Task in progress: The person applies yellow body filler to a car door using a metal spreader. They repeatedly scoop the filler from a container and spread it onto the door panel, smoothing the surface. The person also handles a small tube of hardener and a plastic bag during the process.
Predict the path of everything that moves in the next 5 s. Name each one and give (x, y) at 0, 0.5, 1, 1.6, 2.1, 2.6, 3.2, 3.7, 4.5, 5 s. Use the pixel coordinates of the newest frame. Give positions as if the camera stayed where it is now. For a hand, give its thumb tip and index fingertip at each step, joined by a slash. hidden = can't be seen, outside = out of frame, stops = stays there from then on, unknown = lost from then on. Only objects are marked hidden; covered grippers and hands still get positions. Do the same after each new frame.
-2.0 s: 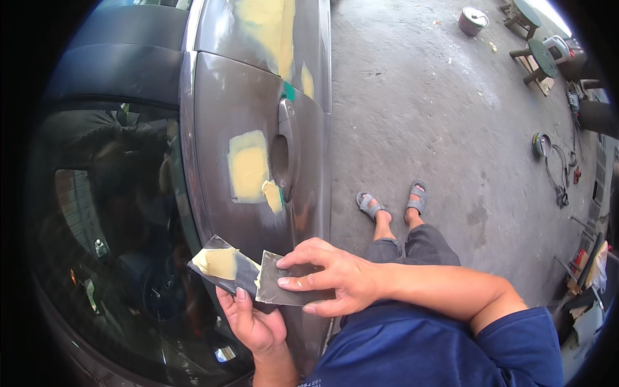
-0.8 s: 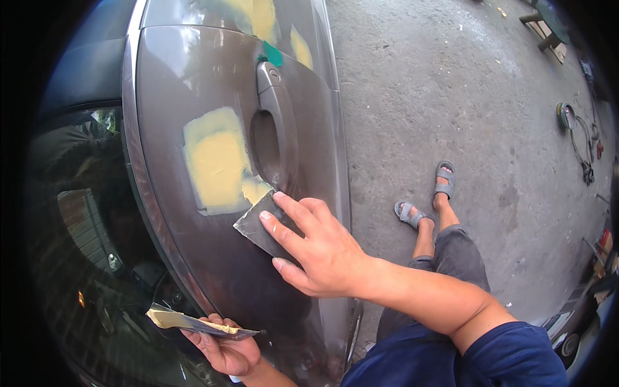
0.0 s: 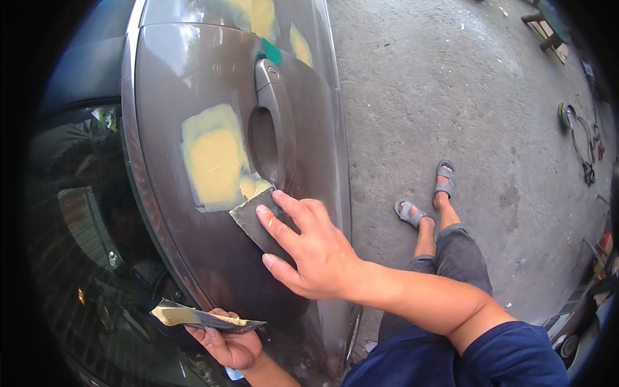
dark metal filler plate: (206, 318) (207, 318) (212, 301) (209, 331) (226, 312) (215, 324) (221, 320) (230, 316) stops
shiny metal spreader: (259, 221) (262, 225) (274, 329) (253, 217) (272, 283) (258, 202) (277, 245) (313, 278) (282, 202) (328, 234)
left hand: (208, 330)/(185, 309) (214, 331)/(185, 311) (230, 328)/(206, 299) (214, 345)/(188, 325) (228, 330)/(201, 302) (217, 341)/(193, 318) (222, 338)/(198, 312) (228, 336)/(204, 307) (232, 340)/(207, 313) (229, 338)/(206, 308)
right hand: (272, 257)/(265, 210) (275, 262)/(268, 215) (319, 354)/(273, 318) (272, 252)/(255, 208) (310, 321)/(275, 278) (277, 245)/(267, 194) (286, 277)/(281, 238) (341, 307)/(319, 275) (286, 207)/(277, 187) (348, 240)/(316, 209)

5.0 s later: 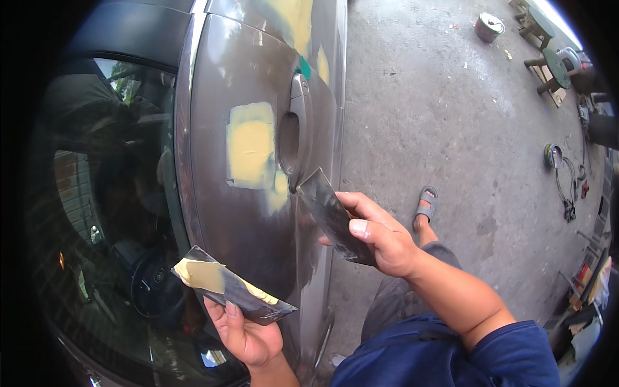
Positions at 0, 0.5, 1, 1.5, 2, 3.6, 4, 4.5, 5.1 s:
dark metal filler plate: (232, 288) (315, 303) outside (554, 202) (529, 154) (499, 173) (482, 339) hidden hidden
shiny metal spreader: (335, 219) (369, 314) (493, 283) hidden (553, 28) (497, 93) (548, 242) (597, 236) hidden
left hand: (229, 307)/(211, 276) (309, 319)/(304, 288) outside (538, 229)/(554, 176) (520, 191)/(504, 125) (519, 211)/(464, 189) (498, 349)/(442, 360) unknown
right hand: (353, 221)/(325, 200) (377, 306)/(349, 282) (510, 284)/(507, 227) unknown

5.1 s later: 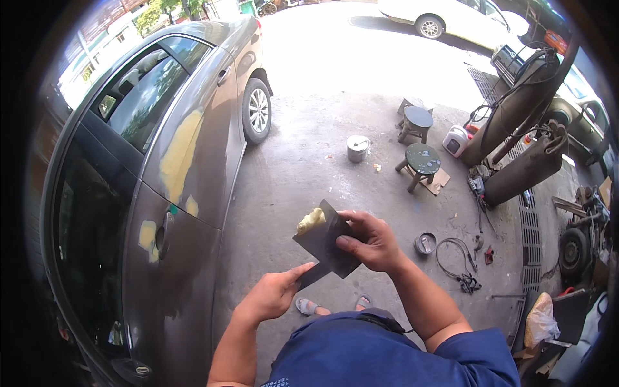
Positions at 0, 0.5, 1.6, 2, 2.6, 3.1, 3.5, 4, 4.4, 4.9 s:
dark metal filler plate: (312, 276) (338, 273) (319, 260) (346, 261) (315, 249) (337, 265) (327, 259) (311, 250) (315, 238) (289, 241)
shiny metal spreader: (332, 239) (358, 248) (426, 278) (378, 252) (355, 260) (372, 261) (369, 246) (339, 283) (336, 268) (337, 278)
left hand: (298, 284)/(307, 266) (327, 274)/(332, 255) (315, 262)/(313, 250) (348, 263)/(341, 251) (320, 253)/(313, 239) (335, 265)/(333, 246) (325, 263)/(322, 253) (302, 255)/(310, 235) (300, 260)/(308, 232) (288, 249)/(282, 225)
right hand: (340, 242)/(335, 216) (381, 256)/(369, 256) (431, 277)/(435, 267) (378, 267)/(384, 249) (366, 269)/(363, 248) (375, 254)/(367, 258) (371, 244)/(385, 250) (345, 279)/(335, 263) (335, 256)/(320, 246) (339, 274)/(328, 257)

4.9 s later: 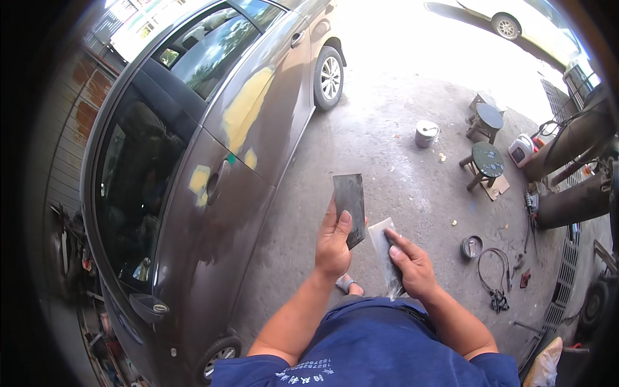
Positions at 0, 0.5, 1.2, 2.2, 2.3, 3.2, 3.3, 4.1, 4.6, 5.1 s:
dark metal filler plate: (350, 207) (336, 199) (335, 207) (340, 202) (348, 205) (316, 193) (316, 193) (336, 202) (348, 219) (346, 247)
shiny metal spreader: (388, 255) (364, 268) (364, 264) (358, 262) (358, 261) (359, 259) (350, 270) (367, 240) (375, 252) (385, 246)
left hand: (347, 215)/(346, 189) (332, 224)/(324, 198) (326, 231)/(324, 205) (306, 215)/(337, 190) (315, 220)/(346, 196) (313, 206)/(299, 174) (311, 210)/(298, 181) (330, 225)/(330, 198) (340, 235)/(345, 207) (341, 253)/(349, 228)
right hand: (392, 252)/(385, 232) (368, 260)/(358, 242) (371, 252)/(357, 235) (364, 254)/(355, 234) (362, 254)/(353, 236) (365, 252)/(356, 232) (355, 259)/(345, 241) (373, 231)/(362, 214) (379, 249)/(368, 229) (387, 248)/(373, 232)

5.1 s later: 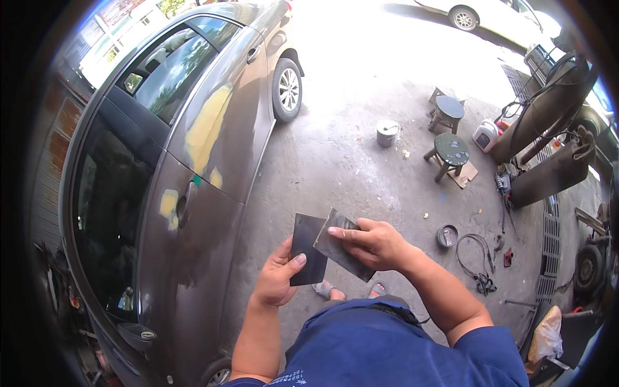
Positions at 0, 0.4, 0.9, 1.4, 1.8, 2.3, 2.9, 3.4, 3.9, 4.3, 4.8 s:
dark metal filler plate: (308, 251) (310, 252) (309, 248) (310, 247) (303, 241) (293, 244) (291, 235) (286, 247) (285, 247) (305, 235) (298, 224)
shiny metal spreader: (344, 245) (339, 250) (328, 241) (332, 245) (326, 271) (320, 256) (315, 256) (338, 248) (339, 275) (324, 252) (316, 262)
left hand: (303, 257)/(308, 232) (309, 258)/(312, 233) (312, 256)/(309, 233) (311, 257)/(309, 232) (305, 258)/(299, 229) (283, 251)/(299, 231) (282, 247)/(293, 228) (272, 248)/(272, 226) (273, 234)/(294, 217) (286, 221)/(315, 221) (280, 219)/(308, 219)
right hand: (348, 246)/(330, 232) (342, 250)/(329, 232) (333, 230)/(323, 216) (336, 230)/(326, 218) (329, 258)/(321, 242) (325, 249)/(316, 232) (319, 249)/(310, 232) (341, 244)/(331, 224) (340, 270)/(323, 253) (326, 243)/(312, 229) (319, 255)/(306, 241)

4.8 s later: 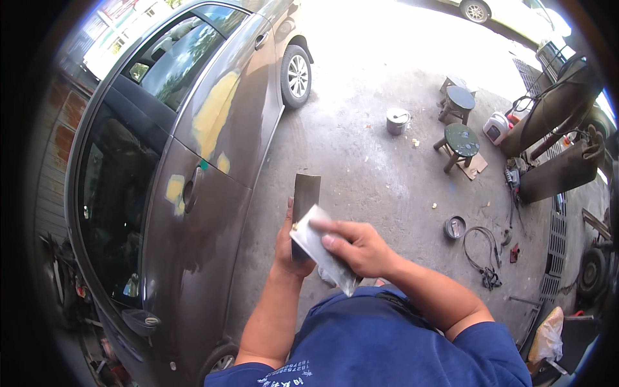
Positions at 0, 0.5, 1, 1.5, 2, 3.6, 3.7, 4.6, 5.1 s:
dark metal filler plate: (306, 208) (299, 204) (312, 219) (311, 227) (306, 233) (317, 223) (316, 224) (339, 247) (331, 250)
shiny metal spreader: (323, 248) (339, 241) (329, 249) (352, 229) (370, 205) (395, 220) (394, 220) (352, 205) (344, 219)
left hand: (287, 202)/(316, 203) (306, 203)/(278, 182) (298, 207)/(316, 206) (287, 220)/(321, 212) (297, 227)/(318, 218) (316, 223)/(316, 213) (315, 224)/(316, 214) (339, 247)/(345, 239) (327, 252)/(338, 240)
right hand: (326, 240)/(313, 225) (340, 229)/(328, 211) (331, 241)/(321, 224) (355, 232)/(339, 211) (376, 204)/(369, 178) (396, 209)/(400, 196) (397, 211)/(400, 198) (359, 221)/(358, 180) (357, 234)/(349, 194)

